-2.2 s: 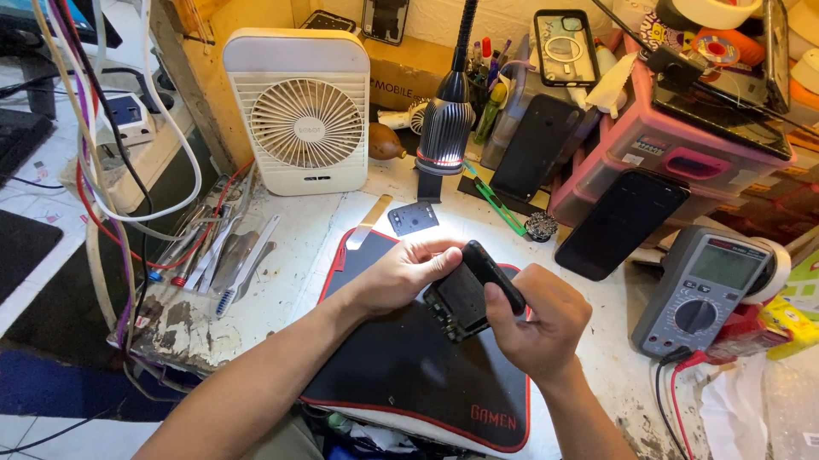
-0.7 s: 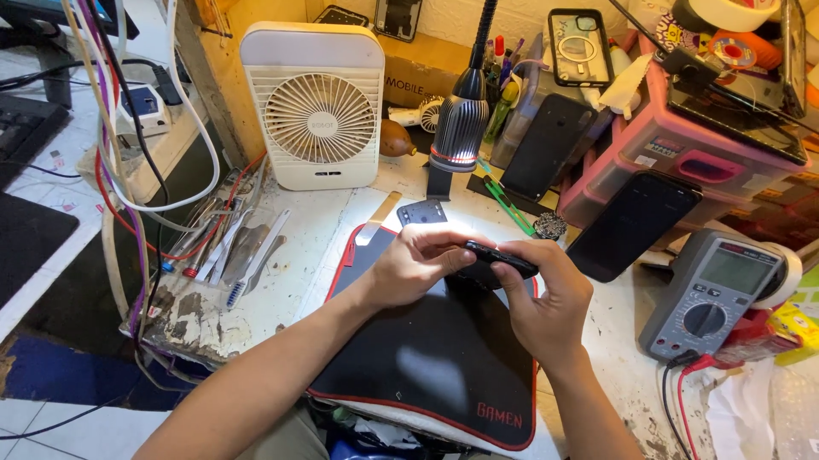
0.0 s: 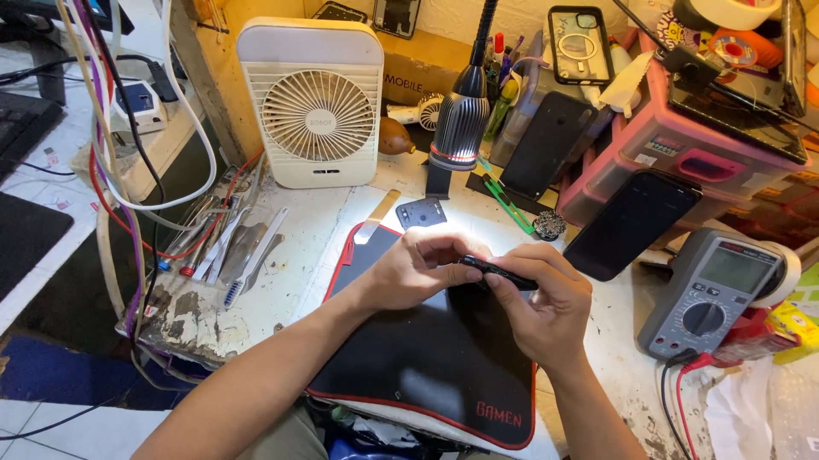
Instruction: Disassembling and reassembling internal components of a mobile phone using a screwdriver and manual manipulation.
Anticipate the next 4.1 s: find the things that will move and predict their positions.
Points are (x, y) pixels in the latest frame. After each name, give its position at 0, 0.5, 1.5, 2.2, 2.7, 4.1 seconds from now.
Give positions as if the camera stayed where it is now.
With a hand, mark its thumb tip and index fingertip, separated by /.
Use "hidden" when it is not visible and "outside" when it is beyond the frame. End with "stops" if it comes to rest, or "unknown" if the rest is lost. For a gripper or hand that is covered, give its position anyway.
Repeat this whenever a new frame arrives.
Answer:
opened black smartphone: (495, 271) (487, 258) (484, 267) (495, 268) (468, 255) (434, 284)
left hand: (486, 276)/(489, 264) (486, 262)/(497, 240) (480, 266)/(493, 247) (484, 264)/(501, 250) (466, 222)/(479, 209) (460, 220)/(467, 236)
right hand: (490, 272)/(494, 261) (511, 248)/(507, 241) (498, 264)/(515, 234) (517, 263)/(521, 264) (540, 262)/(549, 262) (549, 299)/(552, 257)

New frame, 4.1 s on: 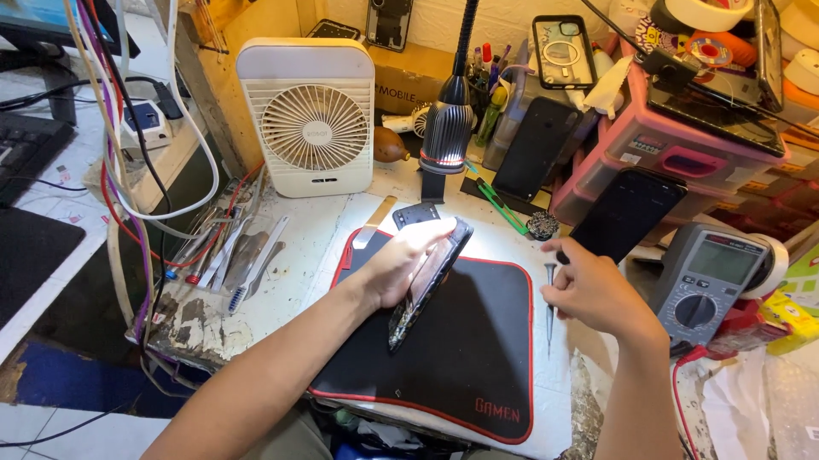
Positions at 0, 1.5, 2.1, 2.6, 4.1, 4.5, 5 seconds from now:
opened black smartphone: (430, 284) (427, 316) stops
slim silver precision screwdriver: (550, 307) (501, 247) (502, 250) (526, 268) (511, 275) stops
left hand: (453, 221)/(461, 237) (450, 292)/(453, 292) (435, 255)/(439, 255) (448, 282)/(453, 279) (460, 288)/(462, 287) stops
right hand: (542, 295)/(544, 255) (486, 249)/(507, 231) (492, 249)/(511, 229) (514, 263)/(534, 249) (499, 289)/(502, 265) stops

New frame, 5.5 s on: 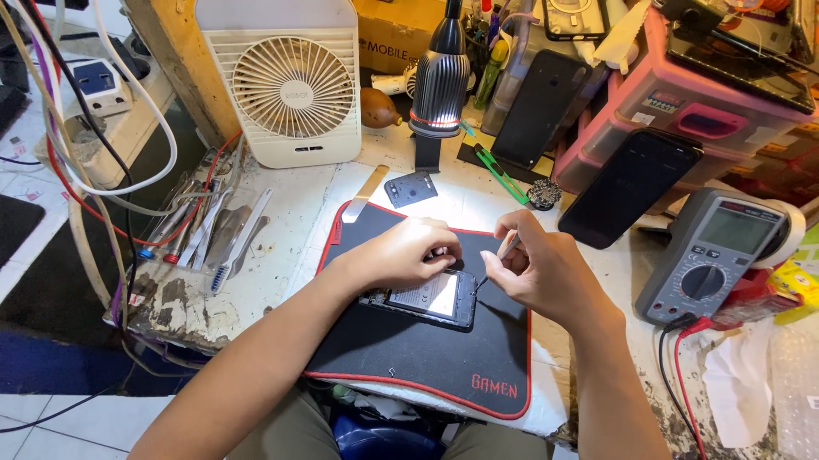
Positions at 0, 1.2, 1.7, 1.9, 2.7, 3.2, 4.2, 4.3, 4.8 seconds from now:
slim silver precision screwdriver: (503, 252) (521, 244) (497, 252) (491, 252) stops
left hand: (452, 260)/(454, 260) (471, 274)/(473, 272) (447, 247)/(450, 246) stops
right hand: (494, 263)/(497, 239) (510, 239)/(530, 223) (492, 251)/(502, 235) (483, 254)/(491, 236) (482, 260)/(487, 236) stops

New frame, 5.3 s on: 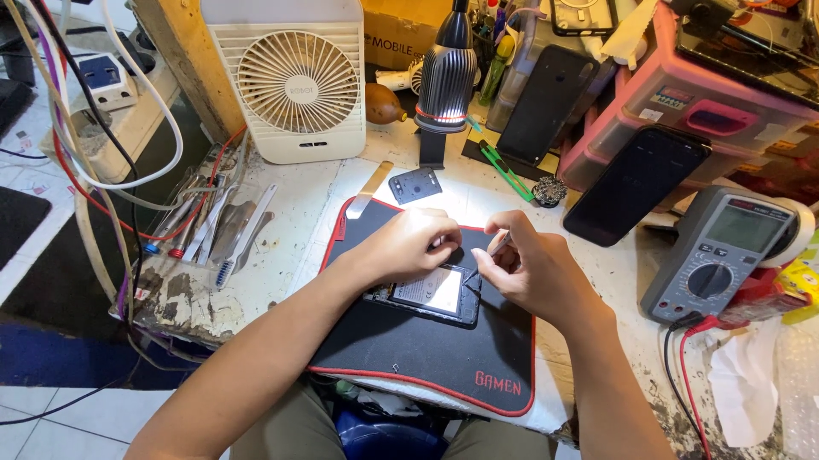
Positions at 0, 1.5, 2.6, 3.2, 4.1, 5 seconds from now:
opened black smartphone: (422, 291) (407, 283) (423, 294) stops
slim silver precision screwdriver: (494, 249) (527, 237) (510, 243) (510, 247) (514, 243) (514, 240)
left hand: (453, 248)/(454, 247) (460, 288)/(460, 278) (456, 273)/(450, 272) (344, 218)/(349, 223) (203, 216)/(209, 226) (208, 175)/(200, 183)
right hand: (482, 261)/(485, 231) (522, 235)/(533, 212) (503, 247)/(514, 223) (502, 257)/(516, 229) (506, 247)/(522, 224) (506, 251)/(518, 222)

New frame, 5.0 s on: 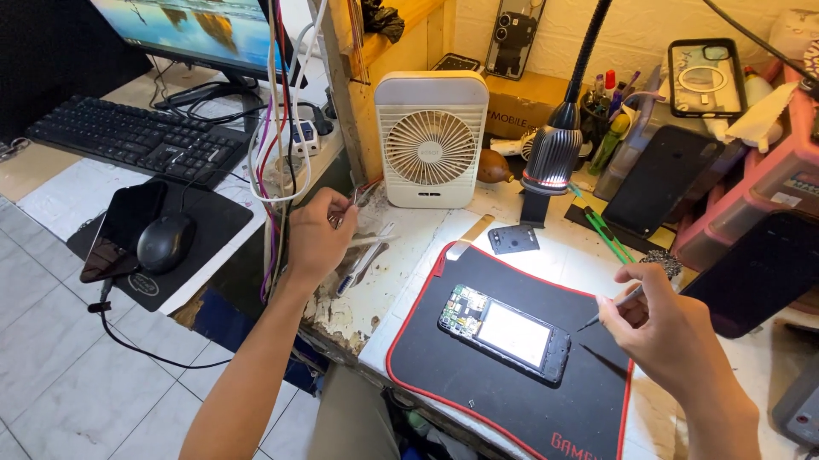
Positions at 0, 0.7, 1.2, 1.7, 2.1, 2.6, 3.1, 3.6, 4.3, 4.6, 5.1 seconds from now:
slim silver precision screwdriver: (612, 304) (619, 300) (625, 299) (624, 300) (636, 294) (617, 292) (602, 291) (605, 289) (604, 289) (607, 289) (587, 317)
small metal tweezers: (351, 207) (523, 319) (534, 324) (535, 328) (555, 303) (556, 301) (554, 300) (556, 299) (548, 289) (546, 287) (539, 284)
left hand: (354, 207)/(347, 212) (519, 324)/(530, 319) (526, 325)/(528, 323) (525, 326)/(526, 328) (547, 301)/(548, 300) (545, 300)/(547, 299) (542, 300)/(545, 298) (542, 301)/(546, 300) (535, 288)/(540, 285) (533, 286)/(537, 282) (528, 283)/(532, 279)
right hand: (603, 314)/(619, 287) (615, 302)/(622, 279) (622, 302)/(629, 278) (624, 300)/(625, 277) (634, 293)/(643, 270) (616, 292)/(625, 270) (602, 292)/(608, 267) (601, 292)/(605, 266) (599, 290)/(605, 267) (605, 291)/(613, 270) (589, 320)/(591, 295)

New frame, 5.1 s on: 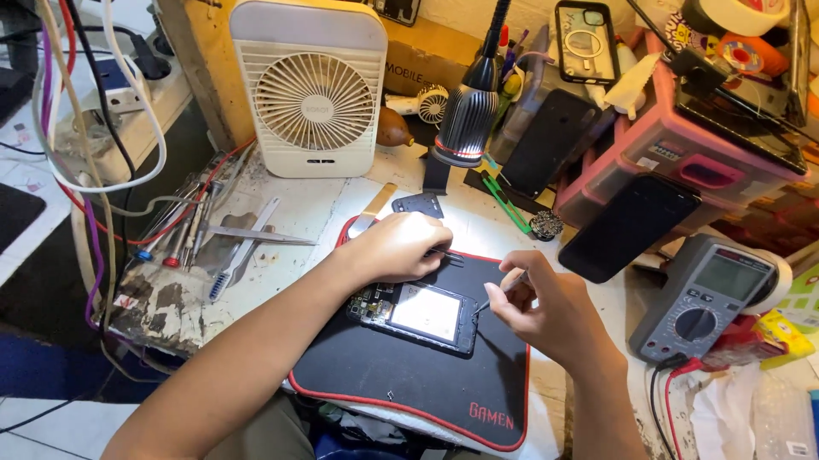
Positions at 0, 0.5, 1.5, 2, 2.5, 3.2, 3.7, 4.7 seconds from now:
slim silver precision screwdriver: (499, 290) (497, 290) (496, 298) (495, 301) (496, 295) (522, 263) (470, 223) (391, 184)
small metal tweezers: (448, 257) (446, 258) (448, 255) (448, 255) (448, 255) (448, 218) hidden hidden
left hand: (438, 258)/(441, 251) (436, 257)/(439, 250) (435, 257)/(439, 249) (436, 256)/(439, 250) (436, 258)/(439, 252) (435, 220)/(439, 220) (436, 239)/(439, 235) (380, 198)/(372, 194)
right hand: (500, 292)/(504, 269) (491, 297)/(494, 270) (483, 313)/(494, 279) (493, 318)/(492, 290) (491, 308)/(490, 278) (517, 260)/(556, 199) (500, 239)/(515, 206) (428, 357)/(444, 294)

